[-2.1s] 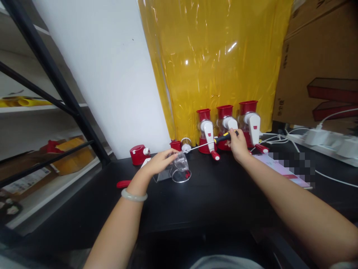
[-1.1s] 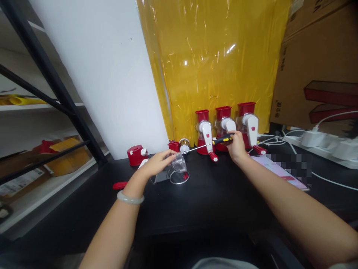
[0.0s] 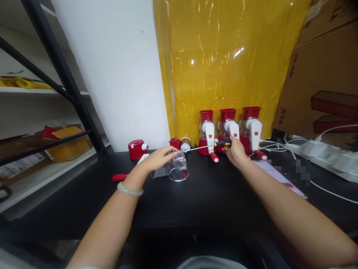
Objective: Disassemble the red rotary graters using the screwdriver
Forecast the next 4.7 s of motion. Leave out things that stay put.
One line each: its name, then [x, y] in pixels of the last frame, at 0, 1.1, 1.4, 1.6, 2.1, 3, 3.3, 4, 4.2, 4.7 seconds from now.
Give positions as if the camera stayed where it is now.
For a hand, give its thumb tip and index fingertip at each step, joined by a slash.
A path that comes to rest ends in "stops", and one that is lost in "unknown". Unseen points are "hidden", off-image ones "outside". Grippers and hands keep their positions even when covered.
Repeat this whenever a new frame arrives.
black and yellow screwdriver: [214, 145] [214, 144] [214, 146] [214, 145] [214, 145] [215, 142] [216, 141] [221, 138] [226, 137] [228, 140]
clear plastic grater housing: [174, 166] [174, 166] [173, 166] [175, 166] [174, 166] [176, 164] [176, 162] [176, 154] [177, 151] [174, 150]
left hand: [178, 153]/[179, 154] [177, 153]/[179, 154] [177, 153]/[178, 155] [178, 153]/[177, 156] [177, 153]/[176, 157] [176, 152]/[176, 156] [175, 151]/[176, 152] [172, 153]/[175, 145] [170, 155]/[171, 143] [156, 166]/[156, 141]
right hand: [230, 135]/[231, 139] [229, 135]/[229, 140] [228, 136]/[230, 140] [229, 137]/[230, 140] [229, 139]/[230, 139] [236, 130]/[235, 135] [234, 129]/[235, 135] [245, 124]/[243, 132] [250, 125]/[245, 133] [246, 130]/[244, 135]

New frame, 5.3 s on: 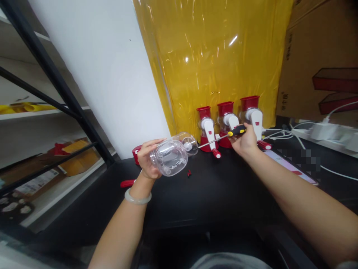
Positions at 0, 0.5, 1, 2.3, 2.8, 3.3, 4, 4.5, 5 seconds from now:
black and yellow screwdriver: [227, 135] [226, 133] [222, 135] [219, 138] stops
clear plastic grater housing: [174, 154] [178, 152] [180, 156] [181, 166] stops
left hand: [157, 170]/[158, 146] [172, 153]/[172, 145] [176, 153]/[176, 147] [181, 154]/[181, 154] stops
right hand: [243, 122]/[243, 127] [247, 121]/[245, 127] [243, 121]/[241, 127] [238, 124]/[239, 127] [231, 126]/[236, 130] [232, 128]/[235, 133] [228, 129]/[234, 131] [229, 130]/[235, 132] [233, 127]/[235, 130]

